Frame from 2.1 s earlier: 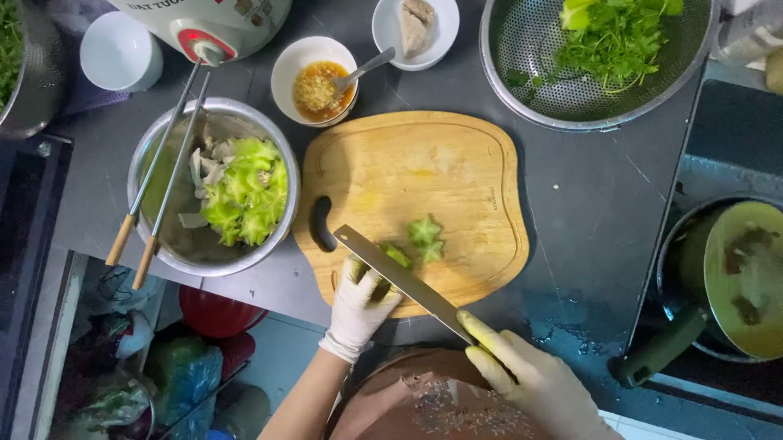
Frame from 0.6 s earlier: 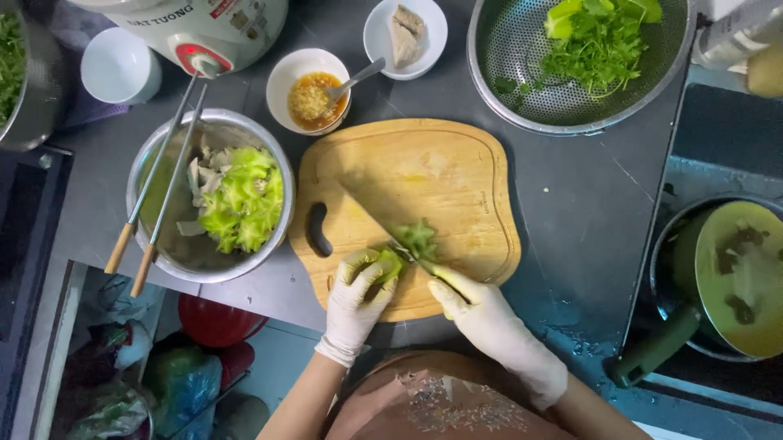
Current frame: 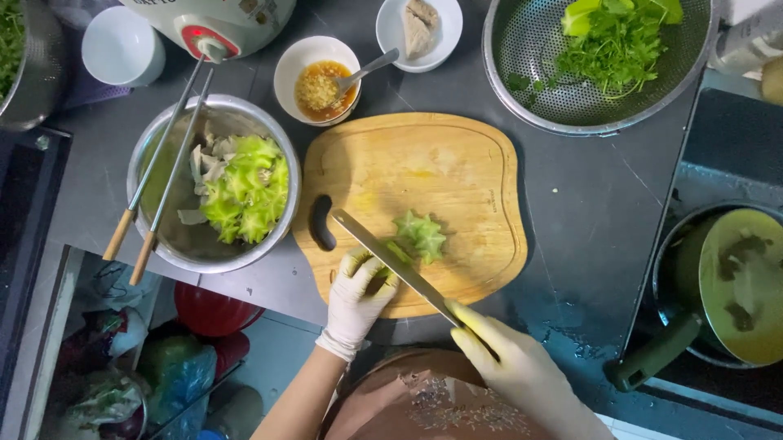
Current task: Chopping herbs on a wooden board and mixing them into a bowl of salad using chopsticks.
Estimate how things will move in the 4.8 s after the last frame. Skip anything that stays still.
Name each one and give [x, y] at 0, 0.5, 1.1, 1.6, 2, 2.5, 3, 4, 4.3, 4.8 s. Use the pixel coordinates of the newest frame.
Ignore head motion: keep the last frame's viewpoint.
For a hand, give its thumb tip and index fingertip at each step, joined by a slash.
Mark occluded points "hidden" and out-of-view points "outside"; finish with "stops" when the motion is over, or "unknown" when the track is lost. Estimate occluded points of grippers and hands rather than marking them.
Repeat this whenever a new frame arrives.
kitchen knife with wooden handle: [428, 293] [420, 272] [412, 277] [414, 251] [424, 296] [412, 278] [405, 262] [485, 279] [468, 303] [486, 294]
pile of star fruit slices: [421, 236] [421, 236] [421, 236] [421, 236] [421, 236] [421, 236] [421, 236] [457, 220] stops
left hand: [393, 274]/[389, 256] [395, 272]/[385, 258] [390, 272]/[382, 253] [396, 270]/[383, 256] [390, 275]/[385, 260] [390, 274]/[383, 260] [388, 272]/[382, 260] [399, 276]/[389, 266] [407, 272]/[406, 260] [407, 273]/[402, 258]
right hand: [461, 337]/[447, 306] [453, 317]/[449, 288] [439, 315]/[435, 289] [437, 276]/[428, 270] [462, 343]/[448, 305] [438, 315]/[435, 291] [438, 297]/[430, 279] [522, 315]/[511, 303] [512, 344]/[493, 324] [520, 320]/[507, 339]

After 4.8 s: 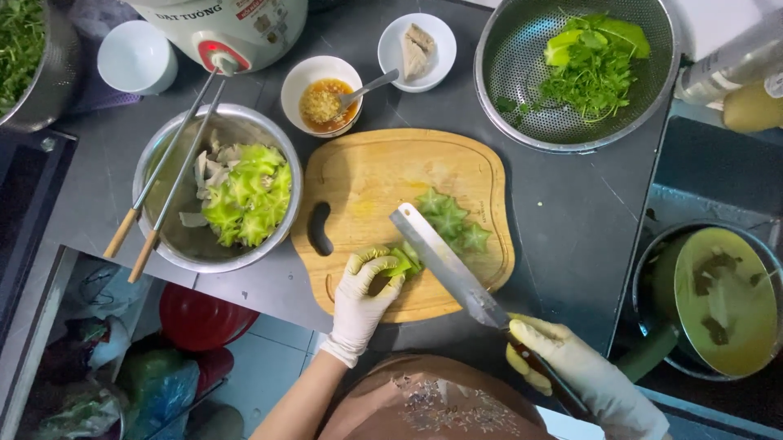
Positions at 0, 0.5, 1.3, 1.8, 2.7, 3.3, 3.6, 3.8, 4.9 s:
kitchen knife with wooden handle: [475, 297] [459, 304] [448, 311] [423, 280] [422, 284] [433, 304] [438, 311] [439, 309] [430, 304]
right hand: [507, 322]/[495, 340] [500, 347]/[487, 324] [485, 353]/[471, 321] [443, 311]/[442, 292] [448, 323]/[446, 300] [468, 348]/[457, 317] [477, 355]/[464, 319] [475, 352]/[463, 323] [464, 347]/[455, 318]

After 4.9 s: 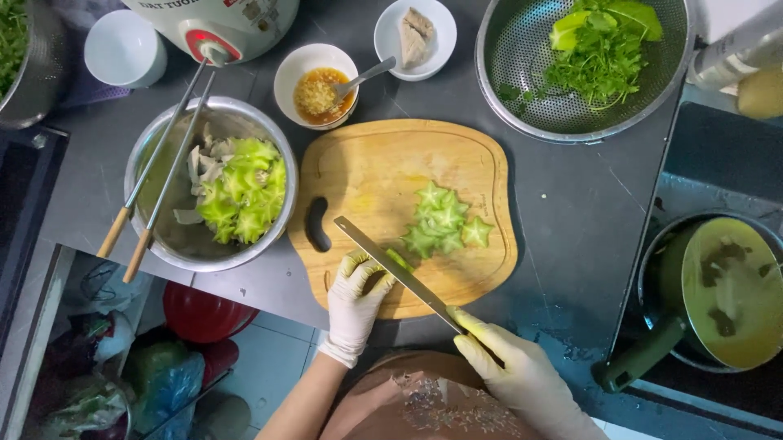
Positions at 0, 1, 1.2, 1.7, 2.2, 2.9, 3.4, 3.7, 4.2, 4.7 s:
kitchen knife with wooden handle: [429, 299] [430, 300] [417, 285] [418, 280] [416, 288] [423, 279] [420, 287] [403, 265] [418, 293] [422, 288]
right hand: [464, 344]/[455, 314] [463, 345]/[452, 309] [440, 322]/[436, 294] [447, 318]/[443, 290] [440, 323]/[435, 296] [453, 316]/[449, 289] [449, 327]/[445, 300] [424, 294]/[423, 273] [451, 335]/[444, 306] [453, 324]/[445, 297]

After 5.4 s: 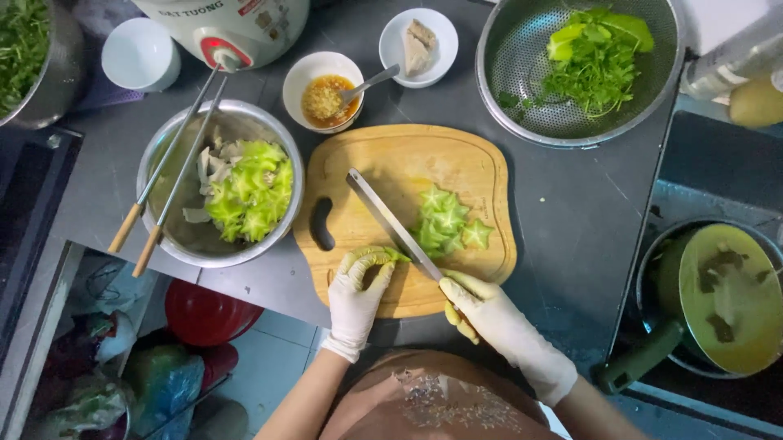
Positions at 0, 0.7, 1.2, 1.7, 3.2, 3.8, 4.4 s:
kitchen knife with wooden handle: [420, 257] [423, 277] [417, 268] [435, 248] [321, 266] [440, 231] [404, 212]
pile of star fruit slices: [448, 222] [448, 222] [448, 222] [437, 232] [204, 175] [244, 183] hidden
pair of metal chopsticks with wooden handles: [169, 170] [169, 170] [169, 170] [169, 170] [169, 170] [169, 170] [195, 153]
left hand: [395, 263]/[386, 256] [392, 262]/[390, 255] [391, 263]/[388, 255] [389, 260]/[388, 241] [237, 157]/[219, 138] [218, 193]/[218, 149] [195, 177]/[176, 180]
right hand: [445, 282]/[434, 274] [452, 314]/[442, 289] [436, 299]/[433, 286] [455, 290]/[455, 263] [342, 266]/[345, 285] [469, 282]/[468, 247] [410, 240]/[399, 216]

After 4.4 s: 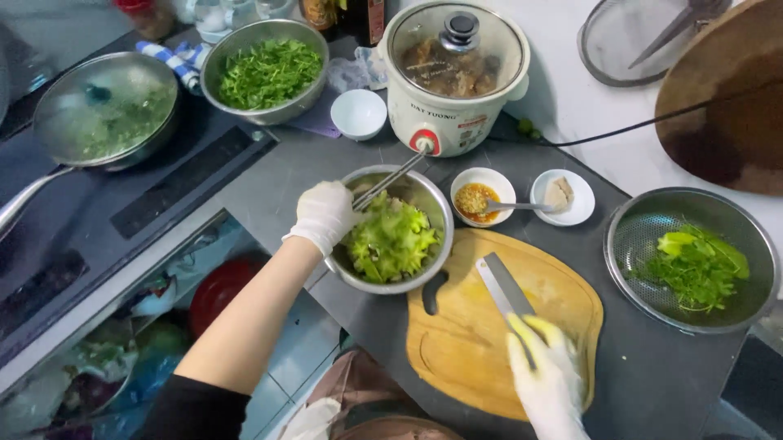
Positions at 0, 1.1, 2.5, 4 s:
kitchen knife with wooden handle: [520, 313] [536, 360] stops
pair of metal chopsticks with wooden handles: [369, 194] [429, 269] [423, 242] [387, 283]
steel mixing bowl of salad: [388, 230] [389, 248] stops
left hand: [358, 211]/[340, 205] [324, 217]/[327, 212] stops
right hand: [509, 338]/[508, 314] [416, 262]/[410, 261] [399, 223]/[397, 218] [371, 267]/[370, 254]

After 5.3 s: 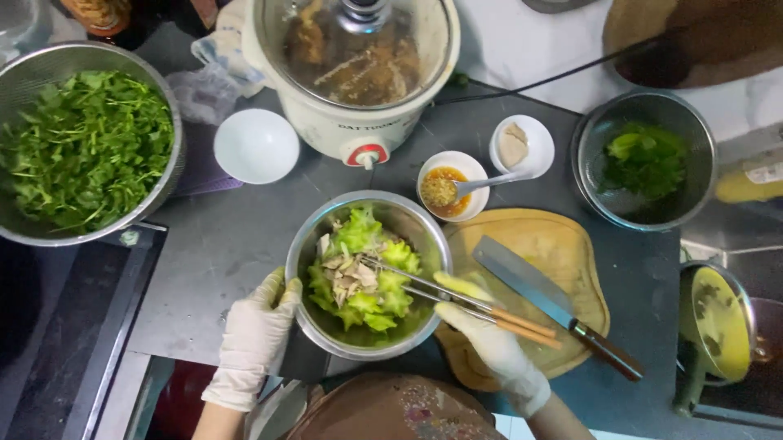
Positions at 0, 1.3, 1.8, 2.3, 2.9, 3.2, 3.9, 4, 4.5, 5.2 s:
metal spoon: [489, 182] [498, 190] [496, 190] [487, 199] [504, 191] [456, 216] [476, 200] [498, 180] [484, 197] [486, 194]
left hand: [295, 287]/[285, 271] [298, 277]/[282, 265] [297, 276]/[286, 263] [298, 275]/[286, 261] [305, 270]/[292, 254] [310, 267]/[296, 256] [304, 271]/[291, 254] [303, 270]/[292, 253] [301, 270]/[292, 252] [309, 267]/[295, 251]
right hand: [441, 303]/[437, 277] [511, 191]/[497, 189] [514, 186]/[500, 219] [509, 188]/[491, 192] [543, 176]/[520, 183] [476, 189]/[468, 203] [507, 192]/[487, 192] [528, 172]/[510, 175] [510, 187]/[496, 190] [525, 174]/[510, 194]

